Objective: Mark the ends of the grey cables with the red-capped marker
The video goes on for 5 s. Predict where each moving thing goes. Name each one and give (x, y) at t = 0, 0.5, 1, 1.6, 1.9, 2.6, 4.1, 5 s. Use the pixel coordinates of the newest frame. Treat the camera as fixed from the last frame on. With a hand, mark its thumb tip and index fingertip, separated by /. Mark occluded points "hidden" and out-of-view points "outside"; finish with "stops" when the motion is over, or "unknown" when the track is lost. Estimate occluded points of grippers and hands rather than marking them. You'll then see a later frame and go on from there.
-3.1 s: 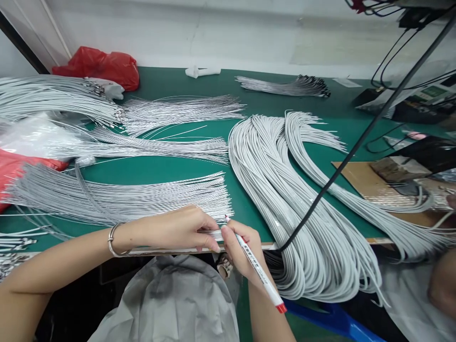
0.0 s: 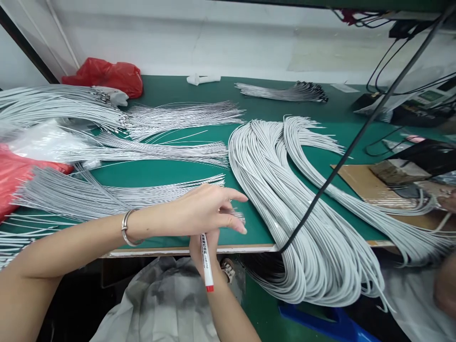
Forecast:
white marker with red cap: hidden hidden hidden (270, 271) (268, 269) (268, 270) (262, 265) (253, 277)
small bunch of thin grey cables: (222, 214) (222, 223) (229, 228) (227, 235) (228, 234) (229, 236) (230, 232) (231, 219)
left hand: (246, 230)/(247, 205) (224, 232)/(211, 237) (231, 234)/(223, 243) (229, 246)/(224, 249) (234, 237)/(228, 245) (232, 238)/(230, 243) (230, 238)/(221, 249) (237, 228)/(228, 242)

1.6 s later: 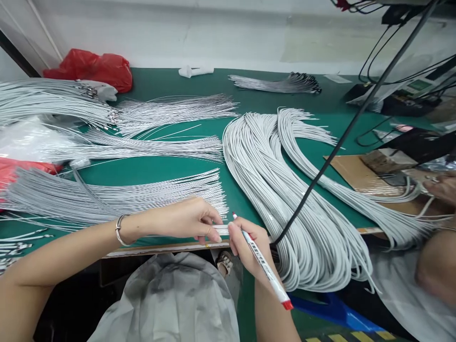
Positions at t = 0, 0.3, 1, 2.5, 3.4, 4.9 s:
white marker with red cap: (263, 263) (261, 262) (261, 262) (255, 258) (246, 271) (232, 274)
small bunch of thin grey cables: (220, 230) (222, 229) (223, 231) (223, 228) (224, 214) (222, 213)
left hand: (222, 241)/(217, 244) (227, 232)/(221, 240) (225, 233)/(224, 238) (224, 233)/(214, 245) (230, 223)/(221, 237) (228, 219)/(221, 232)
right hand: (228, 222)/(233, 245) (228, 223)/(232, 245) (228, 225)/(234, 247) (225, 220)/(231, 241) (227, 226)/(231, 202) (223, 228)/(230, 203)

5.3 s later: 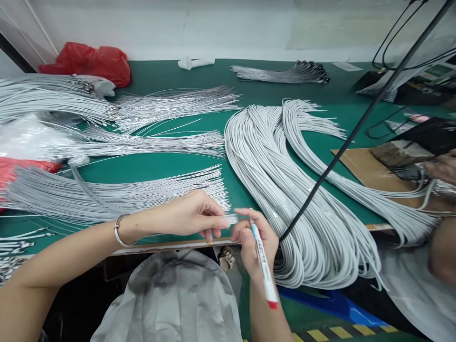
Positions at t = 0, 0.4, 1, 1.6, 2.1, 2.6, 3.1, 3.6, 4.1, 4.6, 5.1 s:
white marker with red cap: (263, 263) (257, 260) (256, 259) (249, 280) (251, 277) (263, 259) (257, 257) (255, 257) (256, 258) (258, 261) (260, 261)
small bunch of thin grey cables: (227, 219) (218, 226) (223, 224) (226, 217) (226, 214) (216, 228) stops
left hand: (233, 227)/(222, 240) (230, 238)/(215, 242) (224, 230)/(212, 243) (231, 224)/(220, 238) (231, 223)/(218, 237) (221, 233)/(210, 242) stops
right hand: (233, 226)/(231, 217) (226, 220)/(236, 241) (226, 219)/(233, 239) (229, 229)/(232, 206) (232, 232)/(237, 206) (241, 230)/(241, 229) (231, 230)/(227, 236) (231, 231)/(227, 237) (233, 231)/(232, 243) (233, 232)/(235, 248) (233, 232)/(235, 247)

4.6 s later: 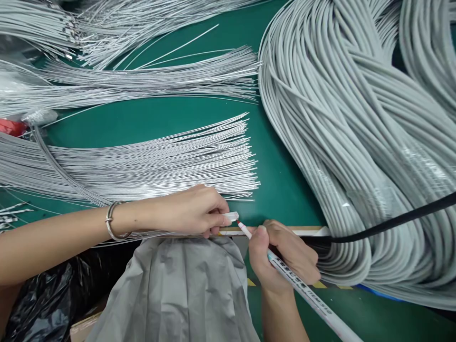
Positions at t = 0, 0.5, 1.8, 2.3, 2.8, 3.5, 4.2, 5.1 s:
white marker with red cap: (298, 284) (301, 286) (239, 305) (218, 235) hidden (330, 265) (351, 267) (290, 313)
small bunch of thin grey cables: (229, 217) (230, 216) (327, 263) (170, 327) hidden (135, 78) hidden hidden
small bunch of thin grey cables: hidden hidden hidden hidden hidden hidden (158, 132) (225, 251)
right hand: (254, 225)/(256, 251) (254, 225)/(255, 250) (197, 250)/(215, 259) (196, 267)/(196, 268) unknown

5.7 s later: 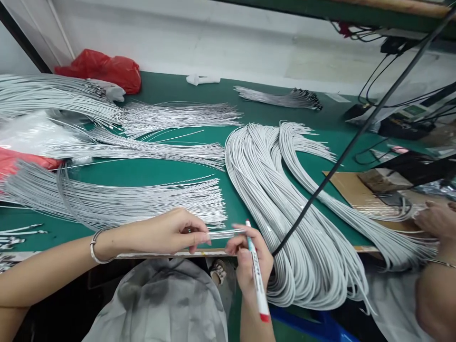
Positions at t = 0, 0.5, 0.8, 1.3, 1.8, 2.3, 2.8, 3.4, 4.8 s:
white marker with red cap: (256, 272) (255, 274) (257, 287) (253, 276) (254, 293) (239, 295) (233, 286) (236, 291) (253, 264)
small bunch of thin grey cables: (216, 234) (216, 248) (218, 238) (216, 250) (218, 234) (219, 234) (222, 232) (220, 231) (212, 238)
left hand: (214, 244)/(195, 255) (220, 250)/(207, 259) (220, 241)/(208, 255) (221, 254)/(204, 266) (221, 240)/(206, 256) (223, 239)/(210, 254) (227, 236)/(215, 253) (226, 237)/(211, 254) (216, 240)/(204, 253)
right hand: (233, 243)/(230, 231) (223, 236)/(227, 260) (238, 242)/(230, 223) (219, 241)/(227, 266) (232, 245)/(225, 226) (221, 252)/(225, 227) (221, 246)/(230, 224) (219, 251)/(229, 223) (229, 237)/(223, 247)

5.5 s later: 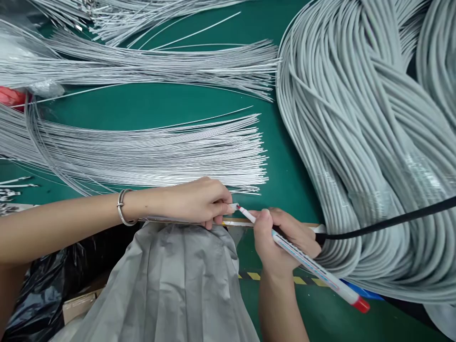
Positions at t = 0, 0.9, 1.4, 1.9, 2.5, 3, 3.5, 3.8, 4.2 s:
white marker with red cap: (303, 258) (333, 277) (253, 210) hidden (305, 242) (307, 252) stops
small bunch of thin grey cables: (232, 207) (233, 211) (168, 219) (194, 220) (158, 61) hidden hidden hidden hidden
small bunch of thin grey cables: hidden hidden hidden hidden hidden hidden (171, 133) (172, 134) (163, 118)
right hand: (260, 210)/(250, 224) (343, 246)/(296, 214) (264, 227)/(278, 255) unknown

